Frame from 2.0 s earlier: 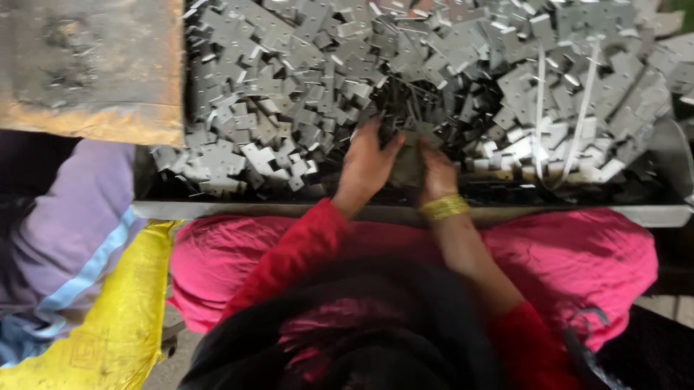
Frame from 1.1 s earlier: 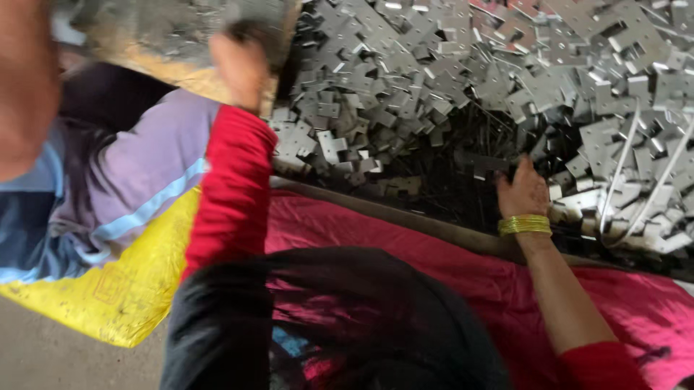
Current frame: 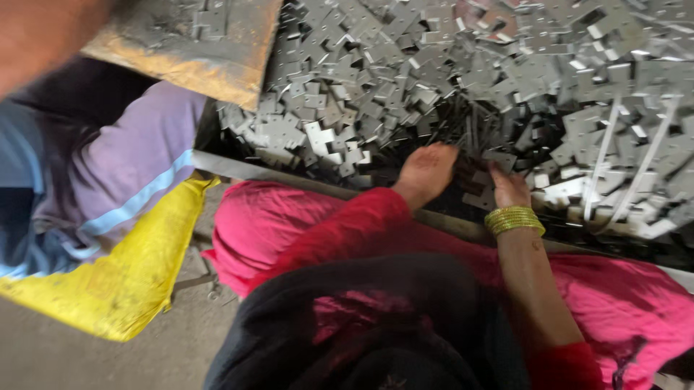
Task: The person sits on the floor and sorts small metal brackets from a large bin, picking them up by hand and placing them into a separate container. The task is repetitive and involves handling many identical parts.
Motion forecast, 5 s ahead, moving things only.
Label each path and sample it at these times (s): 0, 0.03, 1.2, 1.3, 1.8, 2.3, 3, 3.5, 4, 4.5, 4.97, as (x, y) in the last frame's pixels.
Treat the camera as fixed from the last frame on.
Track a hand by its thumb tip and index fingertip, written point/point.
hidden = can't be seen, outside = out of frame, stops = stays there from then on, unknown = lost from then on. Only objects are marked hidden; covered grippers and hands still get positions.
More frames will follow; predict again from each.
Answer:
steel hinge plate: (484, 179) (480, 180) (506, 170) (516, 176) (487, 181) (463, 169) (356, 102) (232, 23) hidden hidden hidden
steel hinge plate: hidden hidden hidden hidden hidden hidden hidden (512, 130) (500, 138) (489, 145) (480, 151)
left hand: (449, 170)/(448, 166) (453, 167)/(450, 164) (437, 137)/(429, 131) (433, 143)/(428, 134) (425, 154)/(426, 147) (452, 171)/(440, 158) (346, 112)/(345, 110) (237, 24)/(236, 23) (242, 16)/outside (336, 86)/(338, 71) (358, 153)/(365, 142)
right hand: (495, 159)/(491, 173) (492, 158)/(487, 176) (497, 168)/(503, 159) (513, 171)/(519, 160) (486, 176)/(484, 168) (460, 161)/(456, 162) (488, 173)/(481, 159) (498, 148)/(508, 131) (488, 180)/(496, 172) (435, 133)/(459, 141) (496, 138)/(489, 137)

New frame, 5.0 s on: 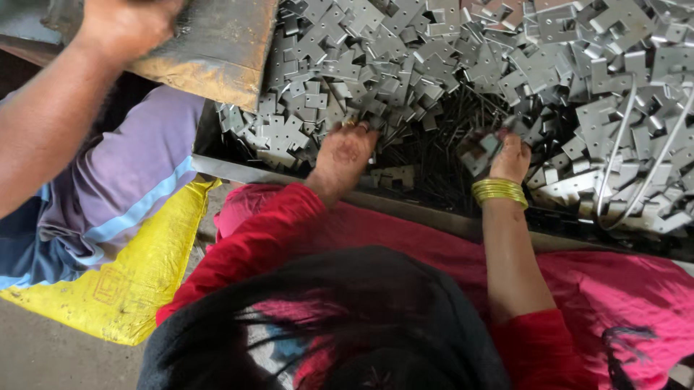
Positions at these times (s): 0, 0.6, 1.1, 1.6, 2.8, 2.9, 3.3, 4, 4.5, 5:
steel hinge plate: (488, 146) (473, 172) (400, 147) (203, 8) (206, 19) stops
steel hinge plate: hidden hidden hidden hidden (536, 156) (514, 144) (505, 152) (492, 164) (499, 158) (512, 203)
steel hinge plate: hidden hidden hidden hidden hidden hidden hidden (438, 121) (431, 107) (493, 144)
left hand: (361, 151)/(369, 139) (481, 146)/(473, 136) (392, 143)/(388, 131) (213, 9)/(196, 5) (377, 125)/(377, 122) (381, 124)/(382, 121) (436, 102)/(435, 96) (434, 133)/(433, 125) (416, 120)/(420, 105) (491, 157)/(503, 146)
right hand: (503, 131)/(496, 130) (504, 147)/(476, 150) (524, 166)/(533, 151) (539, 177)/(537, 169) (538, 143)/(535, 134) (505, 151)/(508, 142) (483, 162)/(490, 165) (484, 159)/(485, 153) (496, 151)/(489, 153) (512, 196)/(519, 188)

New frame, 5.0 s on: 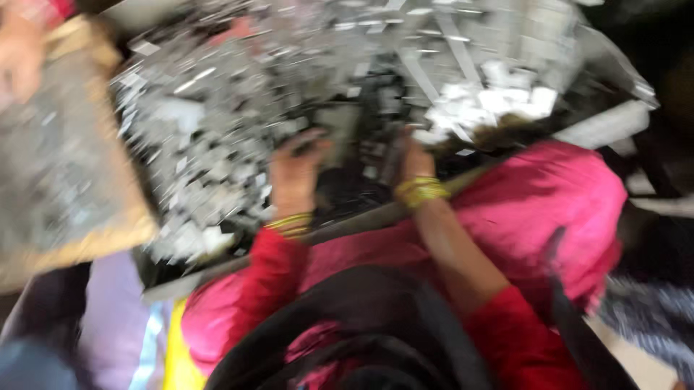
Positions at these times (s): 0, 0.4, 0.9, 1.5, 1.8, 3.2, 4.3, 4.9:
steel hinge plate: (390, 155) (304, 178) (224, 197) outside hidden hidden outside outside
steel hinge plate: (309, 143) (311, 170) hidden hidden hidden hidden hidden hidden
left hand: (318, 153)/(319, 137) (322, 179)/(310, 169) (263, 189)/(257, 178) (17, 256)/(8, 254) (141, 190)/(130, 189) (306, 204)/(293, 191) (217, 182)/(207, 178) (254, 174)/(253, 173)
right hand: (383, 152)/(388, 138) (342, 139)/(335, 142) (387, 124)/(394, 117) (371, 108)/(365, 106) (315, 163)/(296, 162) (351, 135)/(357, 137) (257, 137)/(268, 129) (332, 158)/(335, 157)

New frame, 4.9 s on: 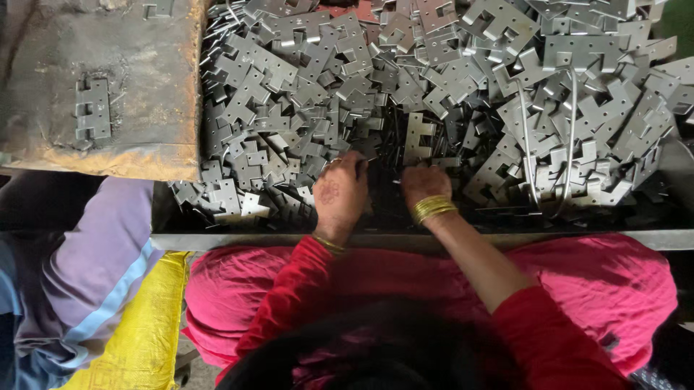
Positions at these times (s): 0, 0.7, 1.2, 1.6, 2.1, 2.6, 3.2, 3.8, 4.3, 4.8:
steel hinge plate: hidden (599, 130) (468, 181) (449, 187) (320, 188) (118, 81) (100, 99) hidden hidden hidden
steel hinge plate: hidden hidden hidden hidden hidden hidden hidden (438, 175) (432, 182) (345, 178)
left hand: (362, 164)/(358, 162) (428, 151)/(409, 140) (406, 135)/(405, 131) (439, 158)/(435, 147) (314, 190)/(315, 186) (84, 90)/(96, 91) (317, 171)/(320, 151) (369, 166)/(368, 161) (424, 168)/(419, 150) (328, 178)/(327, 174)
right hand: (414, 184)/(416, 184) (557, 125)/(560, 118) (466, 164)/(463, 160) (484, 173)/(448, 160) (425, 187)/(417, 175) (458, 198)/(432, 186) (396, 152)/(409, 155) (451, 148)/(447, 153) (463, 153)/(427, 159) (459, 177)/(457, 169)

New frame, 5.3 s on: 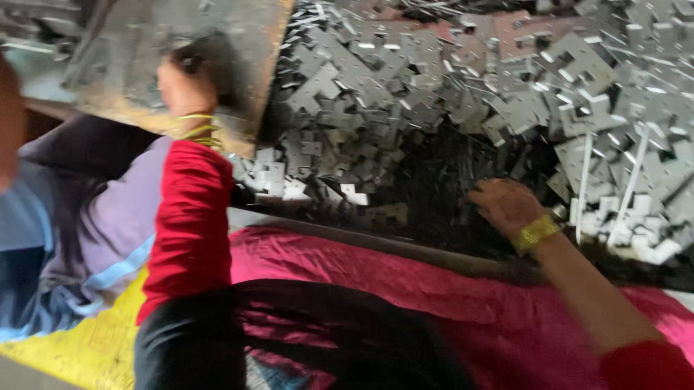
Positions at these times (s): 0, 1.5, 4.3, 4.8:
steel hinge plate: (202, 56) (210, 70) hidden hidden
steel hinge plate: hidden (514, 191) (431, 168) (324, 165)
left hand: (208, 59)/(186, 48) (477, 144)/(478, 137) (416, 179)/(411, 174) (318, 175)/(318, 163)
right hand: (484, 206)/(478, 194) (524, 179)/(529, 174) (513, 207)/(522, 205) (459, 143)/(472, 153)

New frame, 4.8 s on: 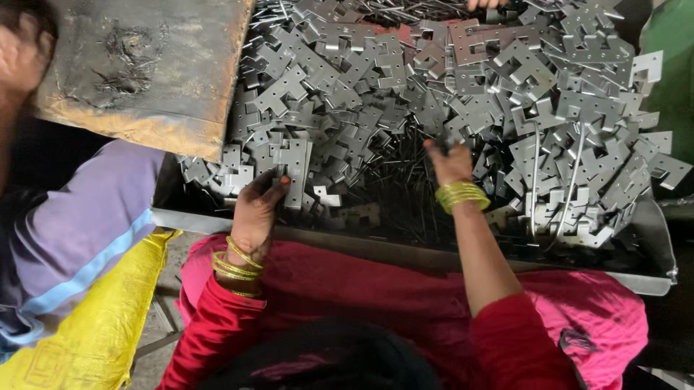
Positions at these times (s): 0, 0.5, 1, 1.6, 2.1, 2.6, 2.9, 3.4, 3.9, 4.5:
steel hinge plate: (291, 171) (158, 50) (153, 59) (153, 59) (153, 59) (153, 59) hidden hidden hidden hidden
steel hinge plate: hidden hidden (456, 200) (484, 206) (483, 222) (424, 199) (387, 190) (175, 69) (167, 70) hidden
left hand: (285, 182)/(284, 169) (162, 62)/(145, 68) (390, 132)/(388, 110) (442, 173)/(443, 165) (429, 180)/(434, 172) (425, 202)/(410, 184) (380, 192)/(375, 183) (181, 72)/(167, 64) (446, 180)/(465, 150) (450, 171)/(459, 156)
right hand: (422, 146)/(435, 155) (438, 167)/(458, 162) (467, 183)/(465, 177) (485, 197)/(484, 188) (488, 203)/(483, 195) (445, 189)/(435, 189) (473, 173)/(471, 183) (471, 174)/(476, 178) (473, 182)/(477, 178) (452, 182)/(455, 167)

